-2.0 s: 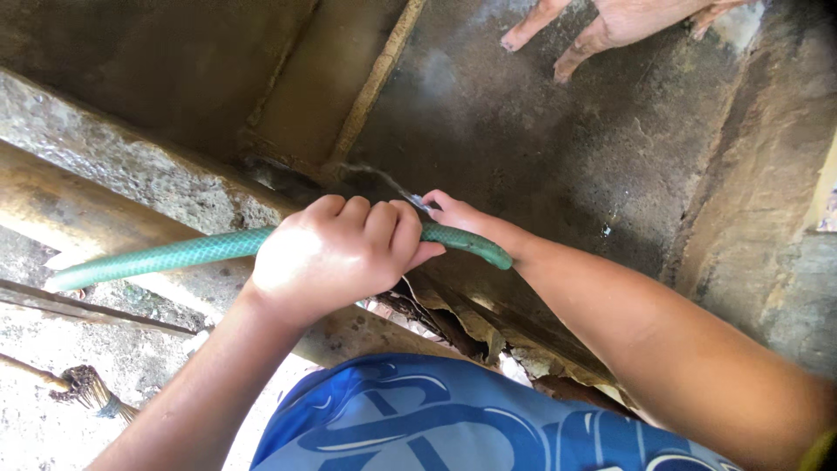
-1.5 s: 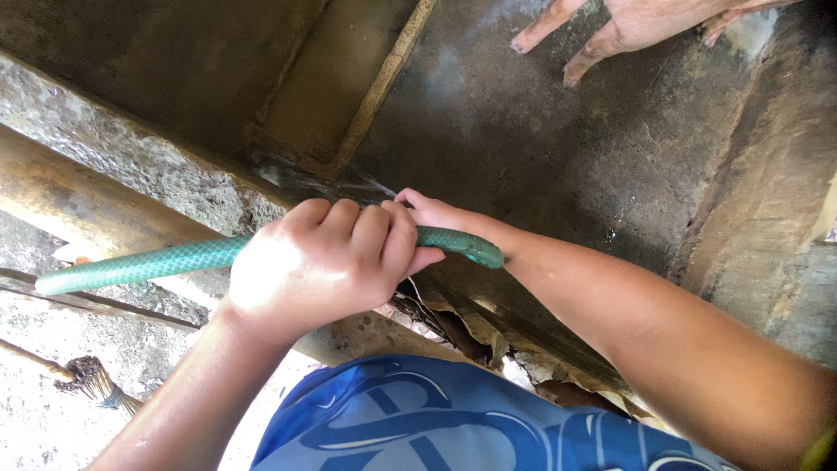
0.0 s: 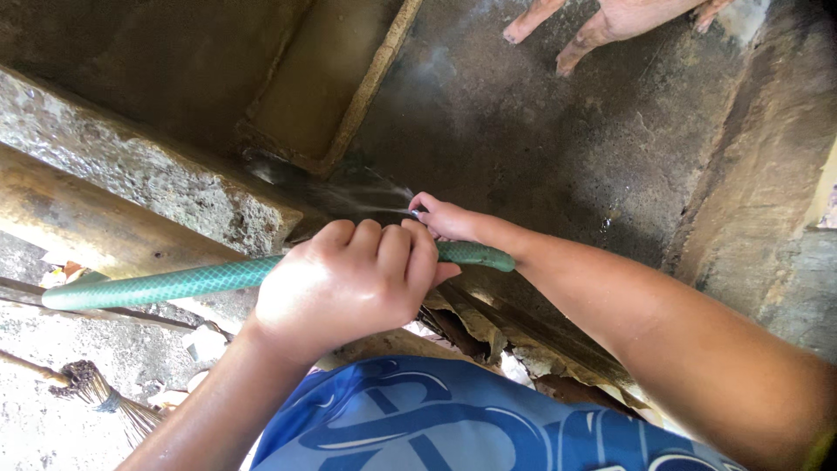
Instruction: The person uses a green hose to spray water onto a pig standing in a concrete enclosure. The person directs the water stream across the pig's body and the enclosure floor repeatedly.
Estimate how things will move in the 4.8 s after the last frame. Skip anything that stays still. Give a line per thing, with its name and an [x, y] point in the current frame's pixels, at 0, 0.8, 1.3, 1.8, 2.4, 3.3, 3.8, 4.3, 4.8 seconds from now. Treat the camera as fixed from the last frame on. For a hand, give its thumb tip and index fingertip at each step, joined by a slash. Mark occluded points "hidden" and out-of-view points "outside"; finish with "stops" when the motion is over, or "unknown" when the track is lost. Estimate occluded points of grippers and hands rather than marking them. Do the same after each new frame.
green garden hose: [259, 272] [280, 272] [294, 273] [292, 273] [294, 274] [300, 273] [299, 270] [294, 261] [298, 262]
left hand: [446, 257]/[386, 246] [459, 264]/[408, 246] [469, 273]/[422, 256] [467, 270]/[422, 258] [465, 278]/[416, 268] [474, 281]/[425, 276] [467, 283]/[421, 272] [468, 273]/[425, 253] [468, 276]/[430, 253]
right hand: [417, 214]/[410, 211] [433, 216]/[426, 213] [445, 222]/[438, 219] [433, 227]/[430, 227] [425, 229]/[421, 228] [462, 213]/[457, 208] [463, 228]/[459, 226] [486, 215]/[479, 210] [520, 179]/[518, 172]

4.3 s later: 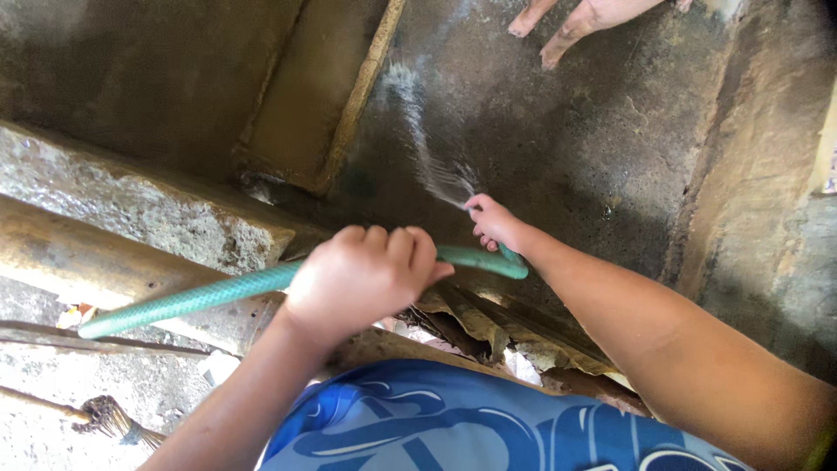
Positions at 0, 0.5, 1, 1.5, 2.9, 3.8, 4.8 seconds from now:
green garden hose: [285, 276] [287, 276] [271, 240] [314, 169] outside outside [509, 18]
left hand: [441, 266]/[396, 251] [443, 269]/[402, 251] [461, 251]/[407, 223] [519, 269]/[475, 238] outside outside [443, 92]/[346, 67]
right hand: [474, 212]/[467, 208] [501, 173]/[498, 166] [492, 200]/[485, 193] [555, 230]/[555, 219] [434, 173]/[441, 160] [486, 188]/[487, 186] [733, 250]/[731, 265]

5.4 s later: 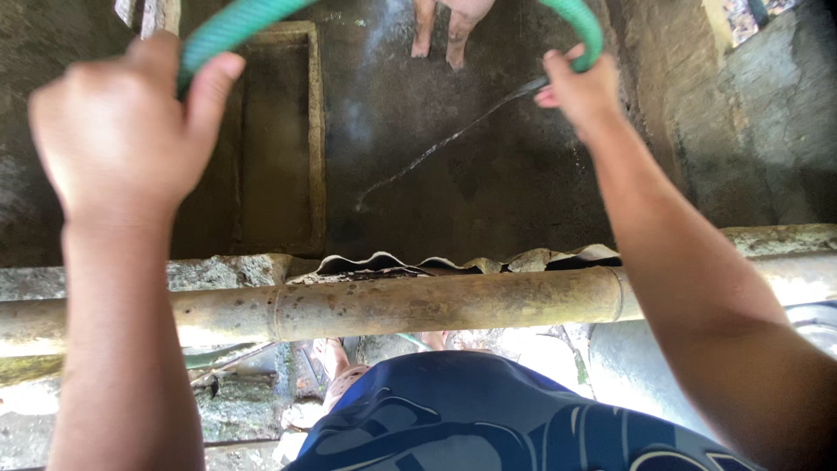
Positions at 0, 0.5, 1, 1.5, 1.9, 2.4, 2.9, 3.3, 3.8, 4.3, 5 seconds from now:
green garden hose: [249, 16] [230, 31] [259, 6] [355, 19] [429, 30] [524, 58] [548, 77] [575, 93] [573, 69] [505, 124] [456, 167]
left hand: [222, 68]/[159, 94] [205, 74]/[154, 114] [197, 71]/[141, 107] [329, 68]/[275, 87] [414, 67]/[358, 74] [517, 85]/[465, 84] [540, 100]/[491, 99] [565, 116]/[521, 114] [572, 91]/[522, 88] [504, 130]/[461, 125] [455, 159]/[422, 154]
right hand: [552, 57]/[553, 74] [501, 59]/[506, 72] [503, 90]/[507, 102] [613, 67]/[618, 74] [673, 98]/[680, 104] [781, 104]/[788, 115] [836, 104]/outside outside [831, 104]/[802, 114] [677, 165]/[665, 164] [611, 217]/[597, 225]

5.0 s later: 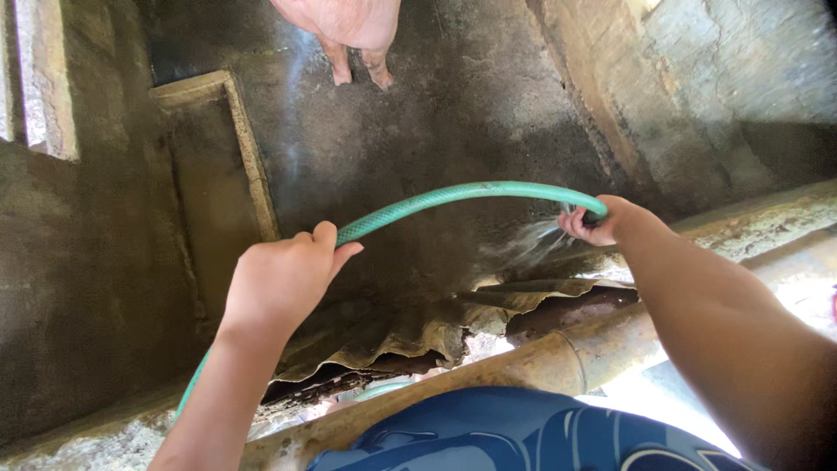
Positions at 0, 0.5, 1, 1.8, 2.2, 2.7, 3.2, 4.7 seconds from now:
left hand: [356, 247]/[313, 254] [364, 249]/[322, 258] [360, 255]/[324, 265] stops
right hand: [577, 211]/[564, 222] [599, 205]/[599, 208] [621, 209]/[618, 212] [622, 208]/[620, 211] [621, 208]/[620, 211] [619, 208]/[617, 210] [616, 209]/[614, 210] [609, 210]/[607, 210]

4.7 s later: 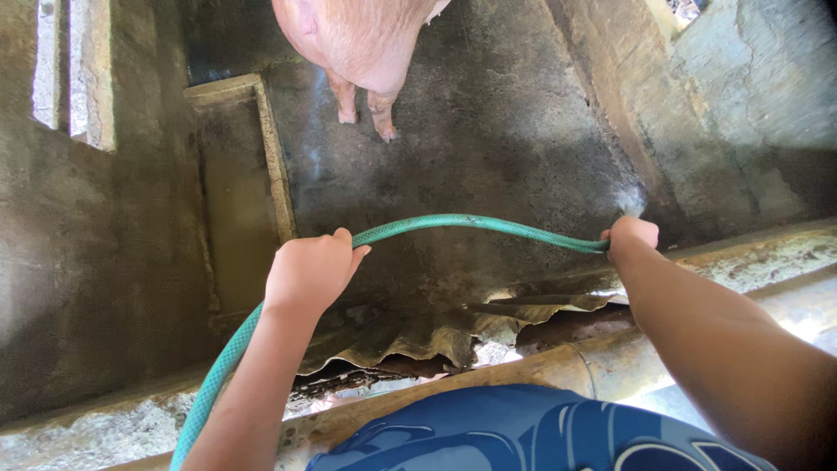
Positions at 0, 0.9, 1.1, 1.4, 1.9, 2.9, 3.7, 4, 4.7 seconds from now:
green garden hose: [395, 228] [395, 231] [392, 226] [388, 230] [382, 229] [174, 316] [37, 420] outside outside
left hand: [366, 250]/[332, 260] [363, 252]/[331, 262] [360, 251]/[328, 261] [354, 256]/[322, 268] [352, 257]/[320, 260] [35, 462]/outside outside outside outside
right hand: [622, 224]/[620, 224] [627, 225]/[627, 224] [630, 215]/[631, 213] [621, 214]/[624, 211] [616, 213]/[617, 212] [469, 200]/[464, 201] [336, 207]/[333, 211] [241, 148]/[230, 152] [91, 8]/outside

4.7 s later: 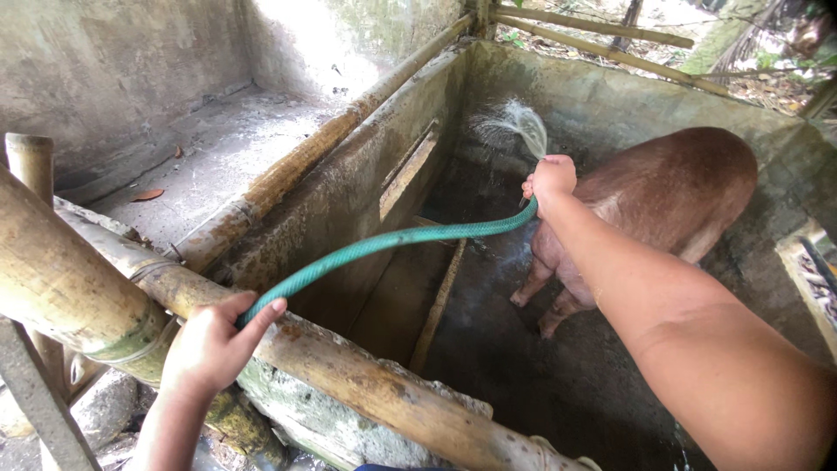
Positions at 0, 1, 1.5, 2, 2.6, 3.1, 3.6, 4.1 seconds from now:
green garden hose: [333, 259] [358, 211] [354, 211] [344, 225] [340, 227] [338, 216] [310, 257] [230, 346]
left hand: [280, 305]/[251, 303] [324, 228]/[304, 242] [319, 234]/[303, 250] [308, 241]/[293, 260] [302, 243]/[286, 263] [298, 243]/[284, 261] [259, 294]/[242, 302] [164, 404]/[138, 407]
right hand: [544, 166]/[544, 158] [548, 137]/[546, 133] [520, 113]/[526, 107] [479, 111]/[481, 107] [454, 125]/[454, 123] [491, 102]/[493, 96] [419, 126]/[415, 124] [320, 195]/[314, 197]

